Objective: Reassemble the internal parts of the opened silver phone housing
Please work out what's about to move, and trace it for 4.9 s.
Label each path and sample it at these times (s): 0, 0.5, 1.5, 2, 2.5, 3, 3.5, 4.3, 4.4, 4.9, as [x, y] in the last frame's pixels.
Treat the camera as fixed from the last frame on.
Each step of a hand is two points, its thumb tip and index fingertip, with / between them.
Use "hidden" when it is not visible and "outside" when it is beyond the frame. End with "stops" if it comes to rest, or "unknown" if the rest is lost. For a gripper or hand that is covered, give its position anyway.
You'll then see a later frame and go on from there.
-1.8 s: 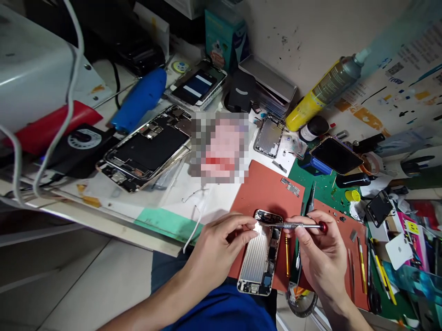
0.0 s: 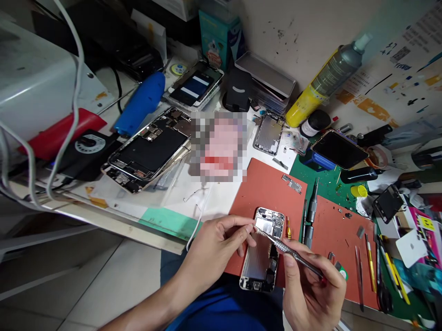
right hand: [287, 260]/[308, 259] [290, 259]/[307, 255] [290, 254]/[308, 252] stops

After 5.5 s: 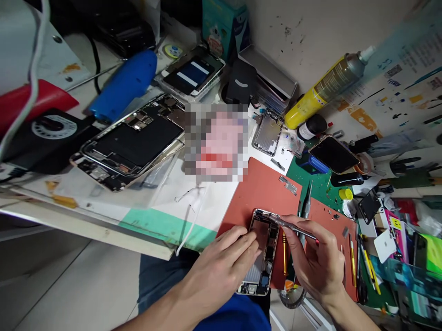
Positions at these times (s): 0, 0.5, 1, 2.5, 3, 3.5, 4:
silver screwdriver with red cap: [290, 226] [288, 223] [285, 221] [278, 211] [275, 211] stops
left hand: [251, 253]/[259, 246] [250, 257]/[257, 254] [251, 254]/[254, 257] [250, 247]/[261, 232] [250, 249]/[265, 224] stops
right hand: [290, 234]/[295, 223] [288, 229]/[288, 219] [286, 225]/[283, 215] [277, 210]/[272, 211] [271, 212]/[269, 215] [271, 210]/[271, 218] [273, 208]/[270, 217]

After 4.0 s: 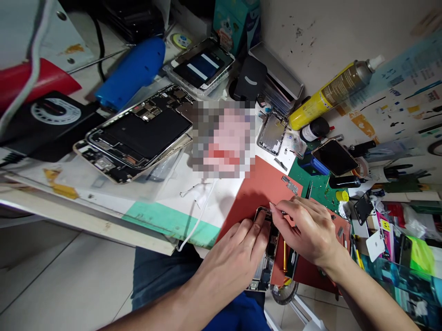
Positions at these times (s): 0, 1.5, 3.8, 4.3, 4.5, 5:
silver screwdriver with red cap: [280, 212] [291, 220] [367, 264] [345, 263] stops
left hand: [252, 244]/[267, 221] [252, 250]/[260, 240] unknown
right hand: [279, 206]/[276, 215] [285, 217]/[287, 217] [374, 285]/[364, 275] [354, 271]/[346, 262] [351, 273]/[339, 265] [349, 271]/[339, 267]

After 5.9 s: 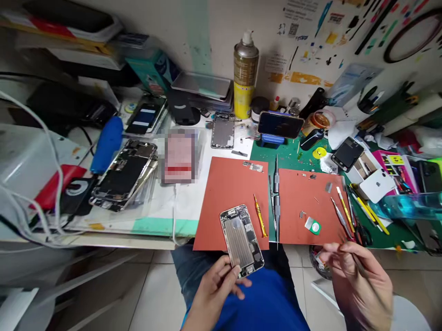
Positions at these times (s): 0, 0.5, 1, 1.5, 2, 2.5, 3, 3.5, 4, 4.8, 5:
opened silver phone housing: [241, 241] [242, 244] [231, 247] [226, 244] [223, 249] stops
metal tweezers: [349, 250] [284, 261] [260, 211] [268, 236] [242, 242] [239, 242] stops
left hand: [241, 263]/[244, 265] [244, 277]/[249, 269] [199, 241]/[214, 235] [198, 246]/[211, 230] [200, 257]/[205, 230] [203, 262]/[207, 234] [202, 263]/[207, 235] [204, 262]/[208, 234] [205, 262]/[208, 235] [203, 257]/[211, 235] [203, 257]/[211, 235]
right hand: [340, 256]/[340, 249] [267, 260]/[259, 252] [253, 223]/[254, 223] [263, 234]/[259, 238] [231, 245]/[235, 240] [227, 247]/[231, 242] stops

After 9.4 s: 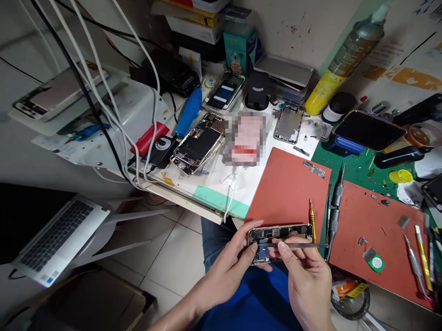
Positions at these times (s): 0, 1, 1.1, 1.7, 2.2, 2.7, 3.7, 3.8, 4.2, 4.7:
opened silver phone housing: [278, 243] [279, 244] [279, 244] [279, 244] [279, 244] [279, 243] [287, 245] stops
metal tweezers: [295, 245] [295, 246] [295, 246] [295, 245] [295, 245] [295, 245] [297, 281] stops
left hand: [258, 245]/[263, 223] [258, 247]/[264, 223] [257, 246]/[264, 223] [258, 245]/[264, 223] [258, 243]/[264, 222] [258, 241]/[265, 222] [261, 271]/[270, 237] stops
right hand: [282, 247]/[284, 241] [283, 248]/[285, 243] [283, 248]/[286, 243] [283, 247]/[285, 243] [283, 247]/[284, 243] [282, 246]/[283, 242] [275, 260]/[269, 259] stops

